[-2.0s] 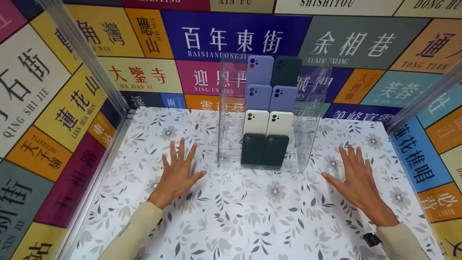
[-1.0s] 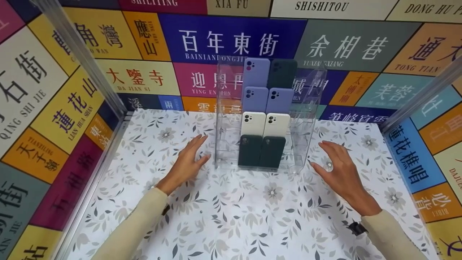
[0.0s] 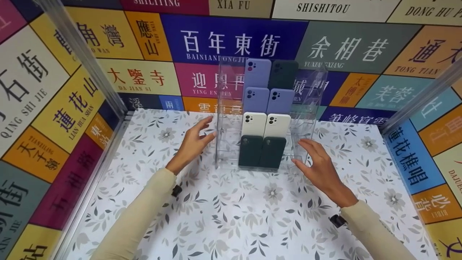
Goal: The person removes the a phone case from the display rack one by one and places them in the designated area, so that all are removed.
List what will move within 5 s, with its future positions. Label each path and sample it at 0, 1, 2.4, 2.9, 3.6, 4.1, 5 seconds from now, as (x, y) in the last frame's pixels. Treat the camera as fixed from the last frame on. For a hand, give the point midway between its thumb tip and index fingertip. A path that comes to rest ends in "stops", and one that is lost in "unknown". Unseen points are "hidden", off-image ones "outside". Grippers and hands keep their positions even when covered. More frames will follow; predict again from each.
dark green phone case: (272, 152) (272, 152) (272, 152) (273, 153) (274, 154) (274, 157) (254, 173)
left hand: (219, 121) (224, 109) (227, 103) stops
right hand: (300, 148) (294, 146) (286, 142) (286, 143) (289, 144) (290, 147) (268, 159)

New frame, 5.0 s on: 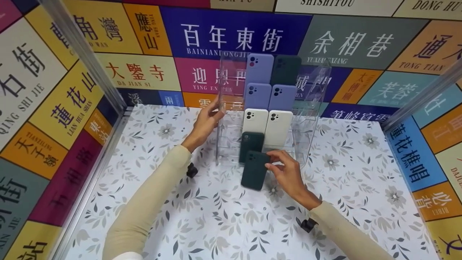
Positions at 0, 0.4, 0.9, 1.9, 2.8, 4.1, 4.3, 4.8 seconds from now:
dark green phone case: (255, 170) (246, 176) (238, 182) (221, 192) (216, 194) stops
right hand: (270, 156) (261, 160) (253, 164) (233, 172) (228, 173) (270, 165) (274, 162) (277, 150)

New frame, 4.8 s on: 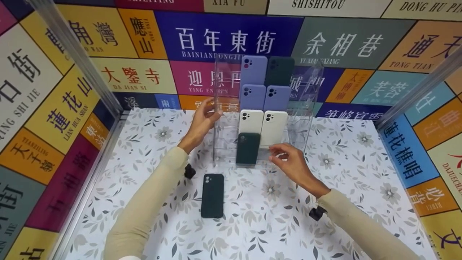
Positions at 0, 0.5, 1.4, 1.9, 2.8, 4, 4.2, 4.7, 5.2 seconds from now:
dark green phone case: (248, 148) (248, 148) (248, 148) (248, 148) (249, 148) (250, 172) (249, 177) (244, 187) (239, 193)
right hand: (273, 150) (271, 140) (266, 134) (262, 134) (262, 134) (263, 155) (262, 158) (256, 165) (250, 170)

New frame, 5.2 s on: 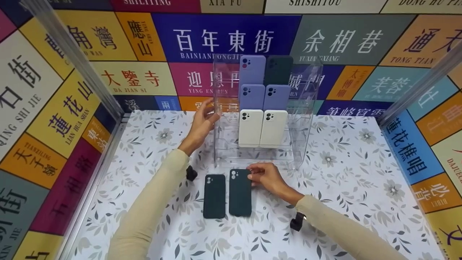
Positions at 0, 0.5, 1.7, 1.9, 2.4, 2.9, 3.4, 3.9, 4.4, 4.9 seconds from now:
dark green phone case: (240, 193) (235, 196) stops
right hand: (252, 170) (245, 173) (254, 167) (260, 165) (279, 160) (295, 153) (302, 143) (300, 128) (293, 116) (288, 114)

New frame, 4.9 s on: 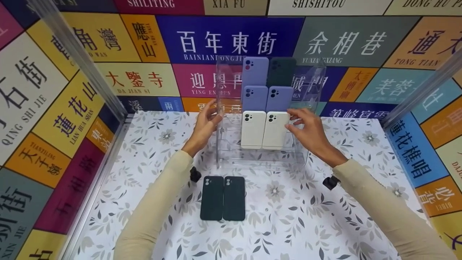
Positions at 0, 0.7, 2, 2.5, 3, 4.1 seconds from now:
white phone case: (276, 129) (276, 131) (288, 139) (285, 164) (281, 175) (267, 194)
right hand: (291, 115) (290, 120) (306, 129) (302, 152) (297, 162) (279, 175)

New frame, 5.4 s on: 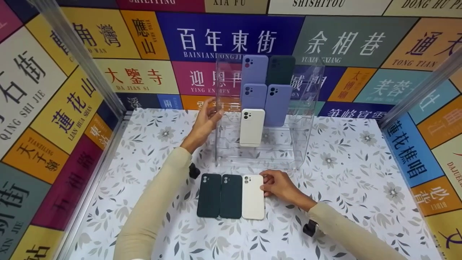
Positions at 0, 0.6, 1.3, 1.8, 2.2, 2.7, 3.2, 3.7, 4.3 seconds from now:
right hand: (265, 178) (268, 172) (280, 157) (289, 143) (292, 128) (282, 121) (272, 117) (268, 112) (266, 114)

